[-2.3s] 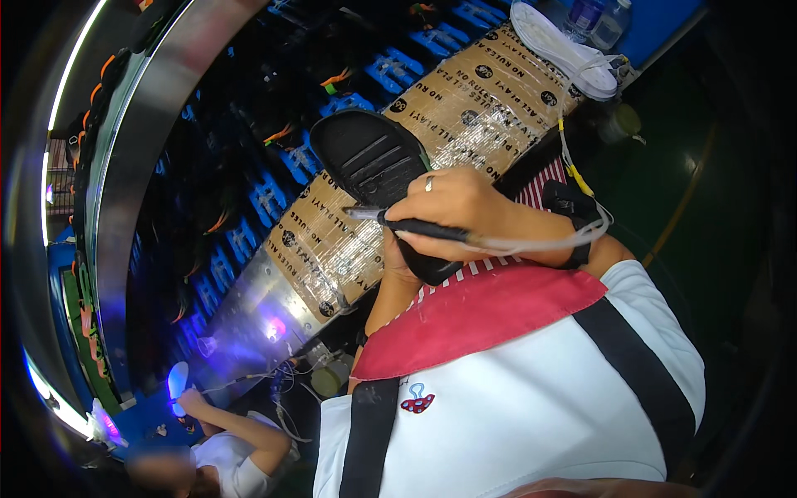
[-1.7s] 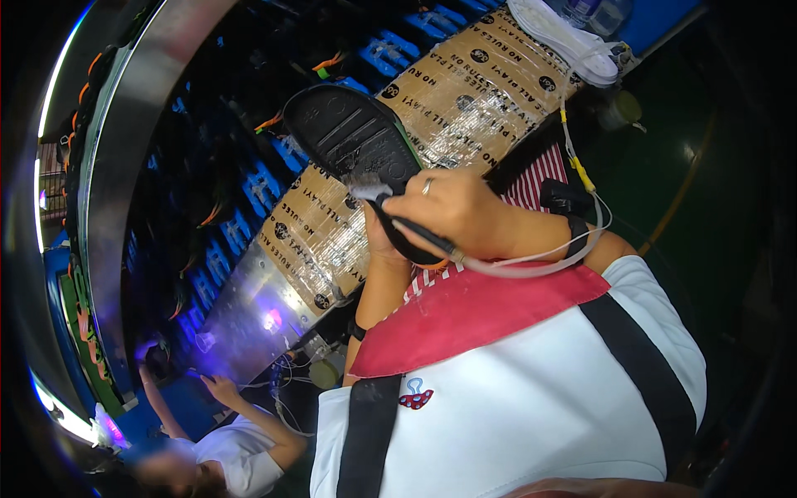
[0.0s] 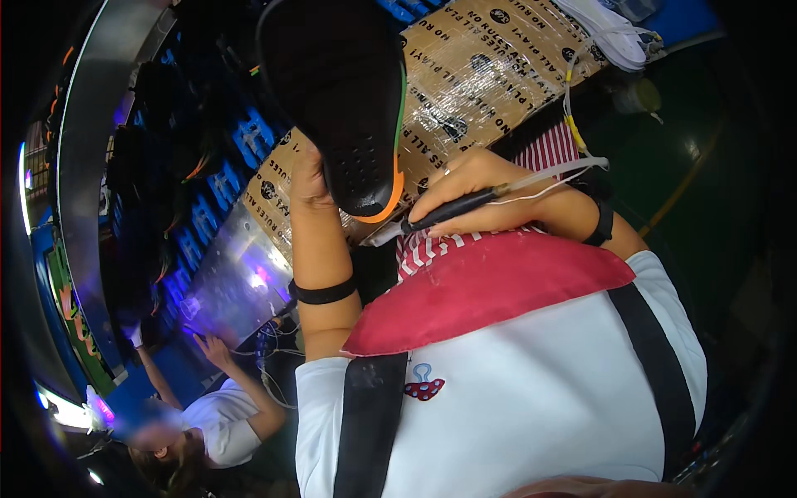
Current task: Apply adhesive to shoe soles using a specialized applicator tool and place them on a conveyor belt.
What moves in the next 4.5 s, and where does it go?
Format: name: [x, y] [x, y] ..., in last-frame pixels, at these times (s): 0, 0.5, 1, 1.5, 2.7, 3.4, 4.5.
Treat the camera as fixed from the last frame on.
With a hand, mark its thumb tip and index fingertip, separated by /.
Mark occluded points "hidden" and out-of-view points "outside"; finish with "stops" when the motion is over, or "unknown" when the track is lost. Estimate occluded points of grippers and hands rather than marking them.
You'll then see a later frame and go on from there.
black adhesive applicator brush with tube: [438, 213] [434, 203] [449, 211] [470, 156] [437, 85] [431, 112] [430, 186]
black shoe sole with orange and green trim: [342, 100] [430, 113] [427, 135] [315, 83] [419, 139] [396, 133] [324, 113]
left hand: [303, 142]/[342, 109] [383, 115]/[406, 106] [401, 122]/[419, 125] [294, 122]/[318, 91] [375, 168]/[420, 144] [360, 174]/[409, 140] [299, 176]/[345, 97]
right hand: [436, 231]/[415, 215] [435, 215]/[416, 203] [453, 222]/[432, 213] [471, 173]/[454, 156] [424, 87]/[429, 70] [418, 118]/[417, 97] [421, 210]/[398, 187]

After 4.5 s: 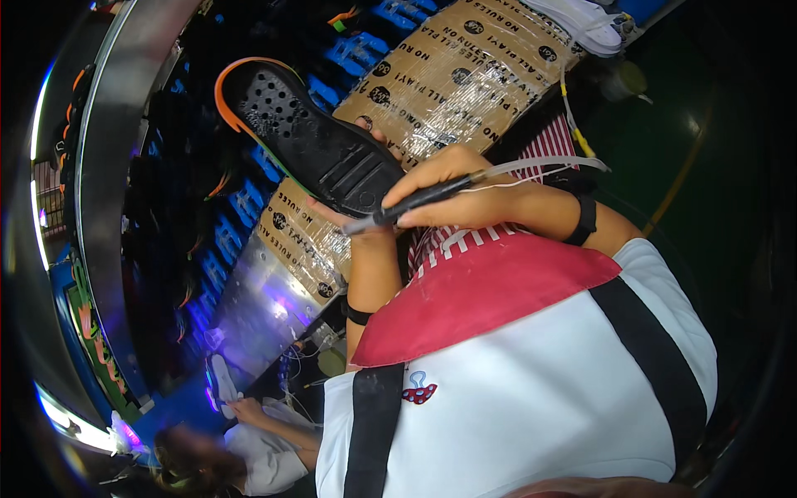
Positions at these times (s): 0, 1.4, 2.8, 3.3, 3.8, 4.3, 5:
black adhesive applicator brush with tube: [417, 199] [432, 223] [435, 156] [439, 158] [474, 124] [505, 116] [491, 131]
black shoe sole with orange and green trim: [318, 143] [416, 157] [396, 168] [393, 166] [349, 150] [48, 138] [62, 259]
left hand: [301, 203]/[336, 127] [347, 131]/[378, 127] [352, 159]/[384, 156] [352, 169]/[389, 156] [341, 199]/[286, 185] [53, 271]/[54, 266] [75, 248]/[67, 281]
right hand: [410, 222]/[388, 203] [435, 236]/[417, 227] [429, 173]/[417, 160] [440, 161]/[428, 147] [473, 137]/[464, 117] [502, 126]/[496, 109] [491, 140]/[487, 126]

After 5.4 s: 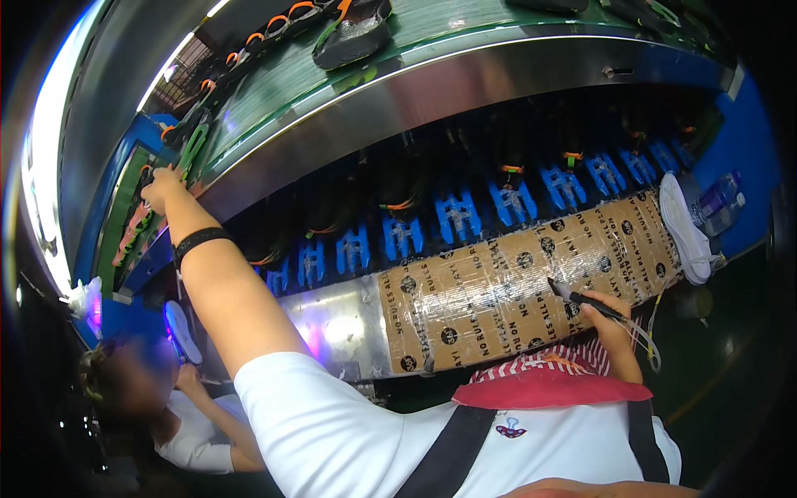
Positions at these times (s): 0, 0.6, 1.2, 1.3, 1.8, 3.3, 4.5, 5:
black adhesive applicator brush with tube: [588, 301] [601, 293] [617, 310] [618, 311] [617, 316] [571, 336] [560, 373] [556, 364]
black shoe sole with orange and green trim: [191, 152] [189, 171] [483, 295] [482, 291] [514, 291] [527, 285] [494, 267] [542, 275]
left hand: [160, 170]/[155, 184] [177, 259]/[187, 240] [451, 334]/[460, 329] [445, 327]/[475, 323] [494, 303]/[529, 298] [509, 301]/[544, 296] [477, 291]/[526, 272] [510, 278]/[529, 277]
right hand: [584, 307]/[585, 295] [599, 300]/[597, 286] [619, 316]/[616, 301] [619, 318]/[616, 303] [618, 320]/[615, 306] [567, 344]/[570, 332] [554, 384]/[547, 368] [553, 376]/[546, 361]

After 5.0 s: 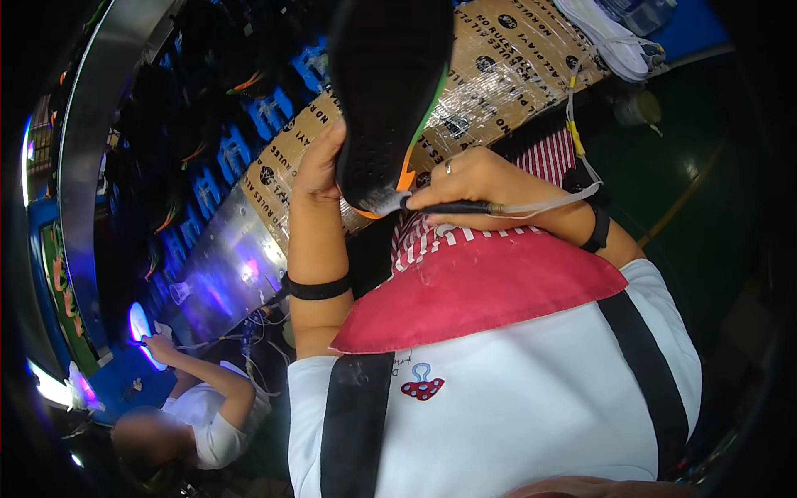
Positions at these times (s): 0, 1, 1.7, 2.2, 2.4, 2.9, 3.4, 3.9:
black adhesive applicator brush with tube: [436, 205] [437, 196] [467, 132] [455, 88] [434, 83] [428, 95] [402, 151] [409, 188]
black shoe sole with orange and green trim: [386, 100] [422, 126] [365, 146] [397, 140] [415, 138] [405, 131] [383, 124] [340, 108]
left hand: [339, 121]/[371, 108] [383, 121]/[401, 135] [320, 172]/[371, 141] [361, 168]/[423, 142] [367, 165]/[434, 143] [359, 165]/[424, 140] [347, 162]/[407, 131] [324, 160]/[371, 104]
right hand: [439, 223]/[419, 206] [443, 217]/[424, 202] [466, 146]/[456, 130] [438, 93]/[434, 82] [420, 87]/[422, 70] [414, 102]/[413, 83] [400, 151]/[394, 132] [398, 197]/[387, 176]

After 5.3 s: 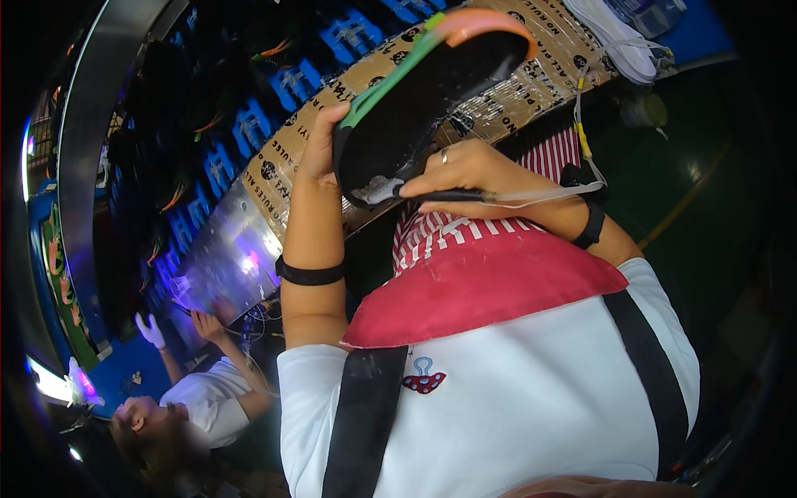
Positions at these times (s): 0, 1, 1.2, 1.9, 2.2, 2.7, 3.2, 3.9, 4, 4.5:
black adhesive applicator brush with tube: [430, 194] [431, 203] [439, 217] [459, 127] [499, 86] [500, 96] [527, 99] [523, 114] [522, 113] [450, 104]
black shoe sole with orange and green trim: [417, 102] [421, 146] [414, 152] [406, 149] [404, 153] [359, 125] [186, 112] [46, 140] stops
left hand: [338, 103]/[383, 89] [370, 109]/[393, 122] [367, 111]/[389, 125] [363, 142]/[396, 143] [360, 151]/[396, 145] [286, 172]/[297, 142] [113, 280]/[93, 208] [53, 155]/[43, 190] [57, 164]/[45, 197] [61, 221]/[47, 248]
right hand: [430, 214]/[410, 195] [434, 224]/[418, 213] [435, 228]/[417, 217] [445, 138]/[437, 124] [478, 96]/[475, 85] [492, 107]/[488, 88] [526, 108]/[523, 90] [519, 125]/[515, 109] [517, 124]/[513, 108] [445, 115]/[443, 101]

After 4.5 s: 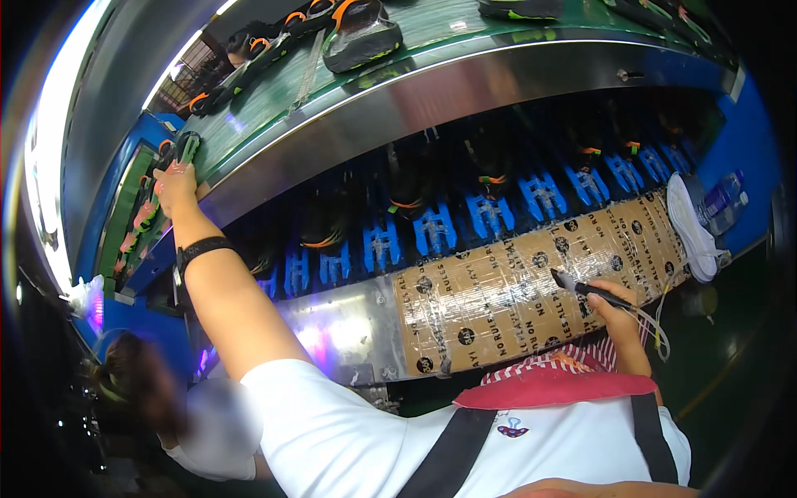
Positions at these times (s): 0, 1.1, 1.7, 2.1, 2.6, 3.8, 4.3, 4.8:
black adhesive applicator brush with tube: [594, 291] [642, 284] [630, 307] [627, 311] [595, 306] [587, 334] [572, 350] [582, 351]
black shoe sole with orange and green trim: [184, 156] [451, 278] [517, 295] [532, 296] [555, 299] [534, 274] [528, 264] [518, 258]
left hand: [189, 168]/[155, 173] [419, 359]/[412, 354] [498, 315]/[523, 310] [520, 315]/[551, 306] [544, 317]/[568, 309] [522, 299]/[545, 293] [518, 289]/[554, 280] [501, 285]/[545, 271]
right hand: [590, 298]/[589, 287] [643, 287]/[639, 274] [631, 313]/[629, 298] [630, 317]/[629, 304] [591, 313]/[597, 299] [583, 341]/[588, 327] [570, 360]/[571, 345] [580, 364]/[569, 350]

